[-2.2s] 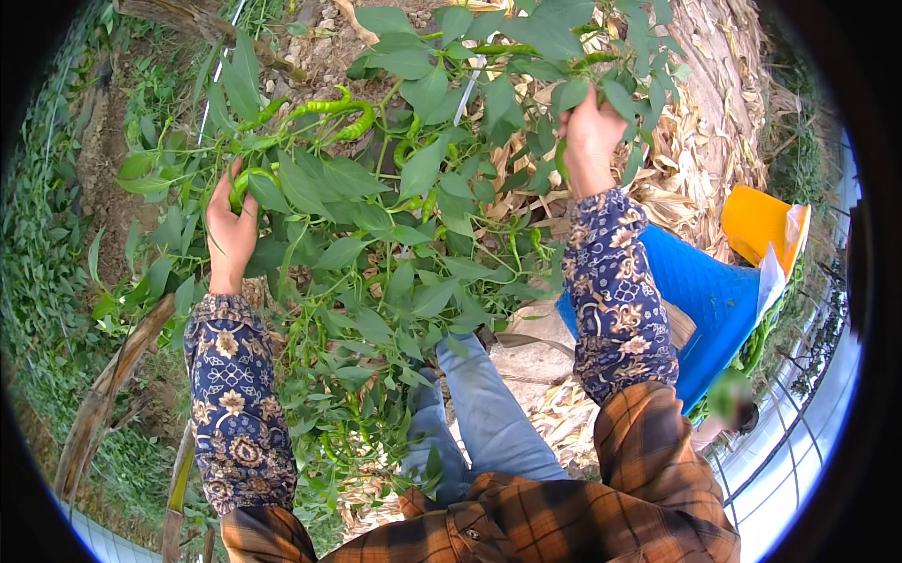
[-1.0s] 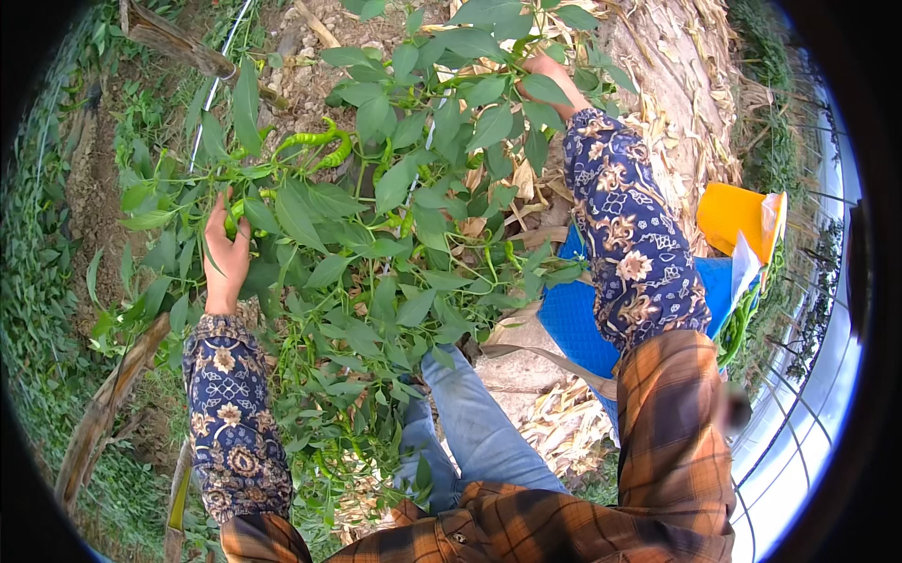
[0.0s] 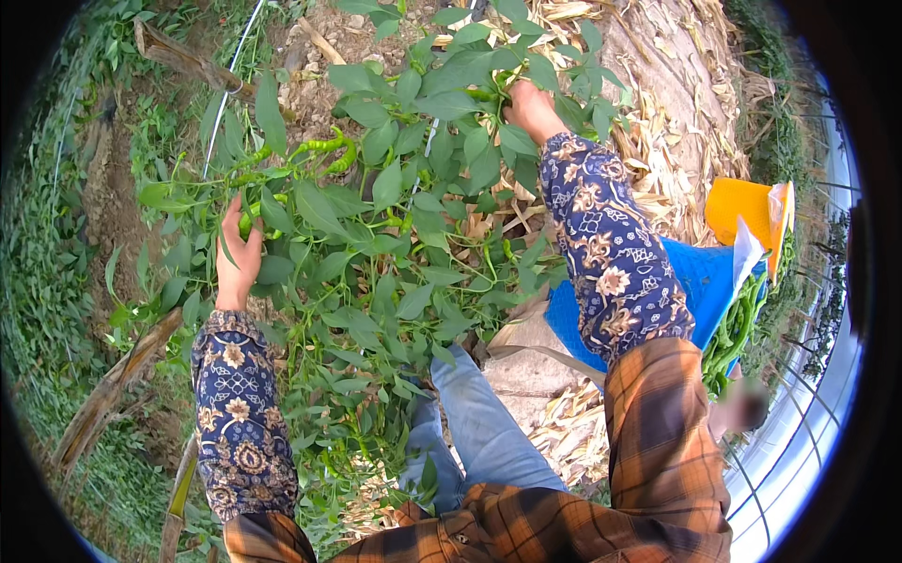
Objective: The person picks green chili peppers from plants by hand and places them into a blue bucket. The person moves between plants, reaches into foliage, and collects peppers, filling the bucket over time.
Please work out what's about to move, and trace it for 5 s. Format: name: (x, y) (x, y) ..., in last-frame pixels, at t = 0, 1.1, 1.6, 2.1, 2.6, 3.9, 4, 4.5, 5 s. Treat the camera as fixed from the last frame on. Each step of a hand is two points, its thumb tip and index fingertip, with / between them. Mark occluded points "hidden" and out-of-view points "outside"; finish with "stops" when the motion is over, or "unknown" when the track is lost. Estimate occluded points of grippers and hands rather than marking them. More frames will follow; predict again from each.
blue bucket of green peppers: (698, 293) (698, 293) (698, 293) (698, 293) (698, 293) (656, 300) (652, 299) (694, 313) (674, 315)
curled green chili pepper: (248, 220) (293, 219) (385, 509) (413, 547) (564, 500) hidden hidden hidden hidden
long green chili pepper: (486, 96) (593, 96) (472, 527) outside (646, 549) hidden hidden hidden hidden
left hand: (254, 220)/(242, 198) (285, 227)/(286, 195) (410, 508)/(426, 481) (468, 545)/(477, 518) (613, 491)/(621, 454) (593, 415)/(567, 401) (593, 422)/(577, 411) (601, 431)/(596, 428) (613, 436)/(605, 431)
right hand: (503, 109)/(505, 98) (606, 134)/(617, 122) (439, 505)/(421, 467) (468, 551)/(489, 496) (585, 501)/(593, 475) (758, 406)/(751, 398) (766, 389)/(759, 379) (775, 230)/(767, 216) (705, 214)/(693, 201)

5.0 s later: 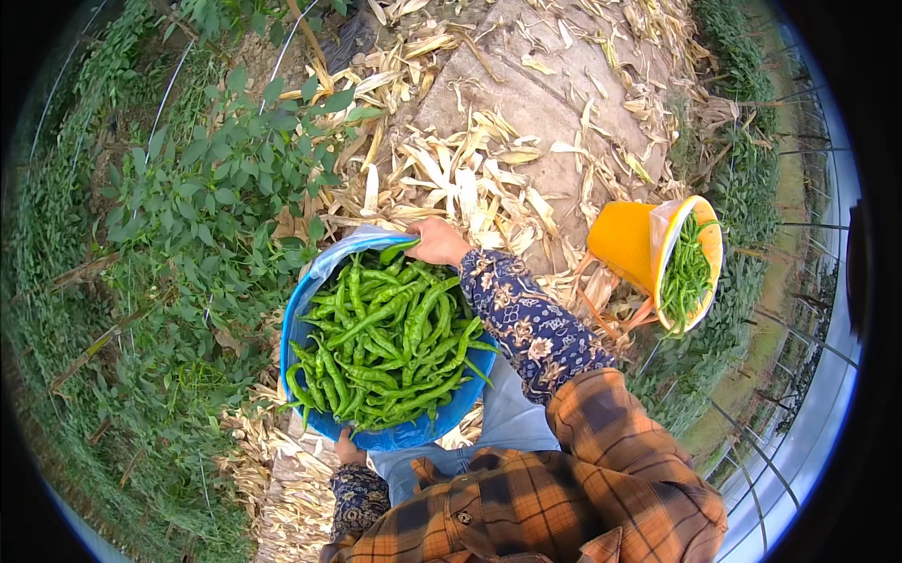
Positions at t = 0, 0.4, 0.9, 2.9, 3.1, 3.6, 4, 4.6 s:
blue bucket of green peppers: (389, 341) (439, 319) (652, 198) outside (418, 80) stops
left hand: (347, 426)/(349, 421) (333, 425)/(334, 428) (497, 183)/(492, 189) outside/(546, 4) outside/(495, 10) (438, 179)/(444, 191) (329, 167)/(336, 190) (283, 103)/(285, 115)
right hand: (408, 252)/(412, 238) (573, 223)/(567, 214) (776, 207)/(771, 200) outside outside outside (270, 25)/(267, 36) (230, 154)/(216, 172)

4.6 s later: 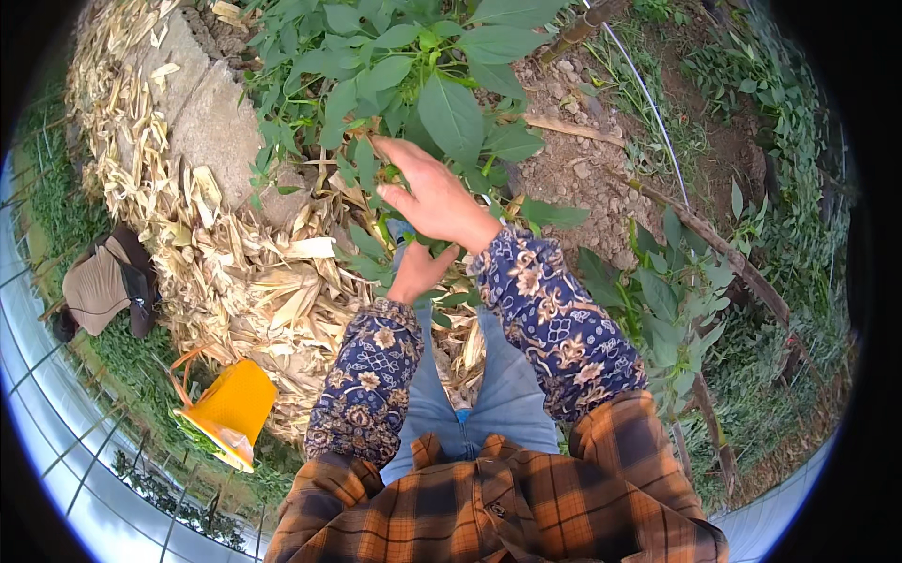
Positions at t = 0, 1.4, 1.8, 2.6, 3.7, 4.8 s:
left hand: (453, 250)/(446, 232) (483, 309)/(492, 307) (457, 255)/(452, 239) (484, 266)/(480, 250) (404, 240)/(407, 244) (427, 207)/(431, 198)
right hand: (388, 187)/(387, 139) (478, 246)/(479, 244) (476, 239)/(468, 236) (439, 172)/(426, 156) (464, 194)/(455, 190) (440, 191)/(433, 190)

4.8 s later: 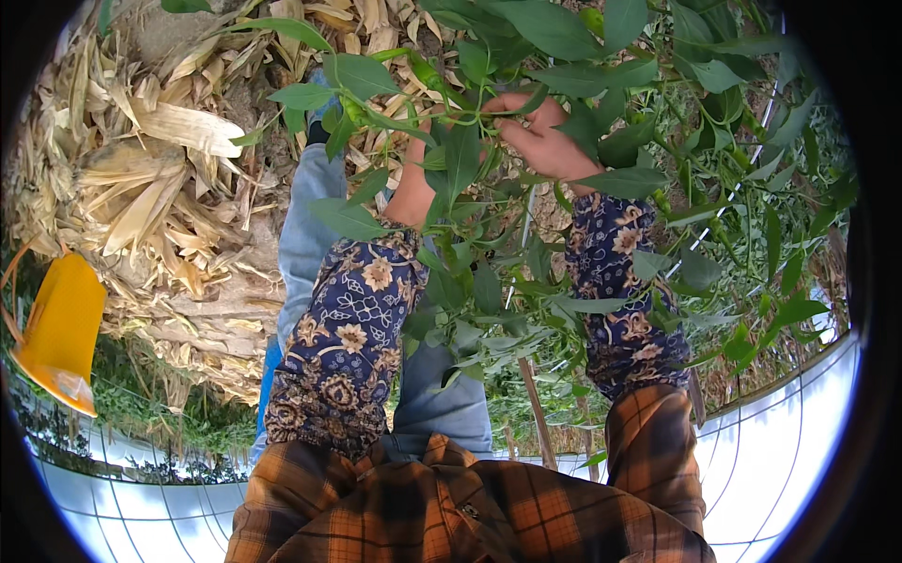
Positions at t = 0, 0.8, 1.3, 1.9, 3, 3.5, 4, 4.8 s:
bunch of green chili peppers: hidden hidden (253, 284) (339, 122) (462, 291) (495, 297) (494, 282) (218, 115)
left hand: (458, 133)/(465, 120) (434, 252)/(443, 236) (195, 260)/(214, 258) (421, 172)/(424, 163) (513, 351)/(518, 328) (534, 357)/(539, 334) (524, 346)/(528, 327) (299, 180)/(304, 149)
right hand: (494, 126)/(480, 115) (476, 181)/(463, 147) (478, 206)/(469, 173) (490, 174)/(473, 158) (542, 181)/(531, 167) outside unknown

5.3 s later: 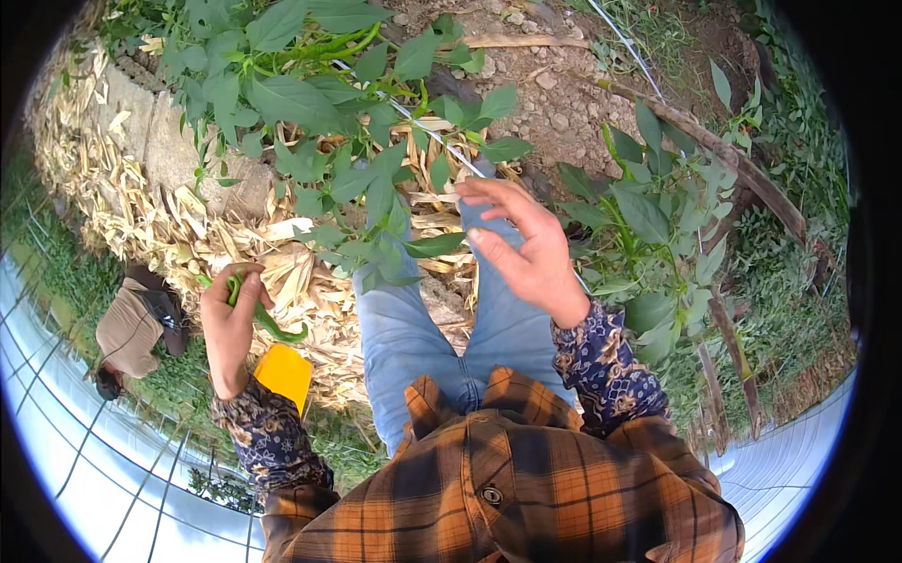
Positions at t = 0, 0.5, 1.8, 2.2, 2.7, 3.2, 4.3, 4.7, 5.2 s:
bunch of green chili peppers: (257, 310) (535, 286) (212, 119) (252, 206) (355, 318) (384, 330) (441, 287) (422, 274) (409, 283)
left hand: (258, 276)/(262, 271) (579, 259)/(567, 235) (221, 113)/(234, 99) (238, 245)/(282, 220) (340, 368)/(377, 339) (370, 378)/(400, 348) (443, 329)/(465, 286) (417, 308)/(443, 284) (406, 313)/(431, 296)
right hand: (469, 236)/(467, 180) (492, 323)/(500, 274) (315, 110)/(332, 110) (617, 182)/(634, 181) (663, 228)/(657, 224) (683, 256)/(677, 257) (505, 247)/(486, 233) (642, 254)/(636, 258) (660, 256)/(661, 253)

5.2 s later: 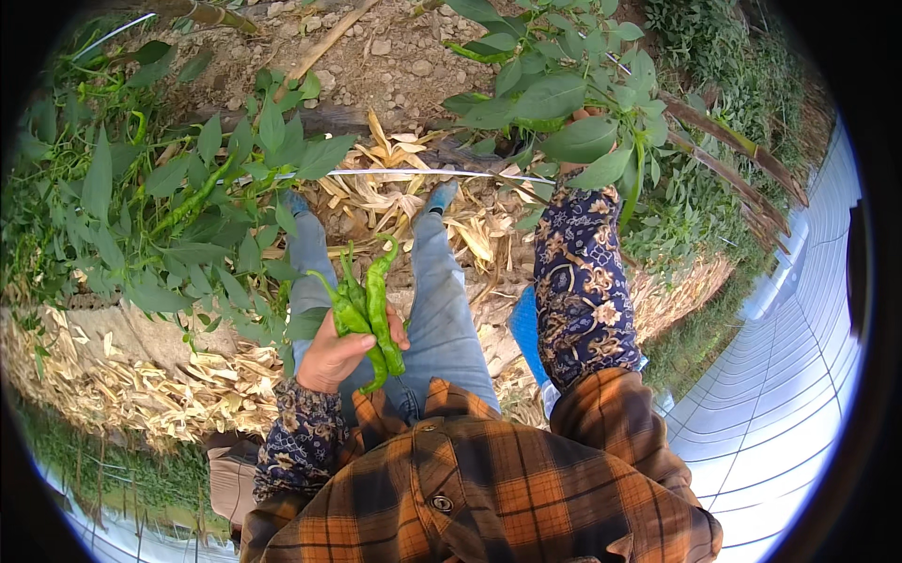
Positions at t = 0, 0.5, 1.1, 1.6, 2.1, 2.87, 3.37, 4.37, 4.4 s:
bunch of green chili peppers: (364, 312) (345, 274) (369, 281) (356, 298) (370, 348) (555, 389) (689, 356) (662, 368) (655, 380)
curved green chili pepper: hidden hidden hidden (531, 112) (416, 343) (591, 366) (689, 368) hidden hidden
left hand: (375, 339)/(393, 307) (372, 311)/(380, 275) (376, 319)/(401, 273) (347, 336)/(398, 283) (349, 388)/(403, 334) (545, 436)/(569, 355) (690, 401)/(691, 302) (657, 394)/(654, 370) (650, 406)/(648, 382)
right hand: (587, 106)/(587, 103) (586, 152)/(613, 131) (523, 98)/(516, 99) (563, 87)/(551, 94) (709, 122)/(695, 103) (538, 86)/(537, 77) (792, 296)/(781, 299) (655, 369)/(649, 361) (649, 378)/(643, 370)

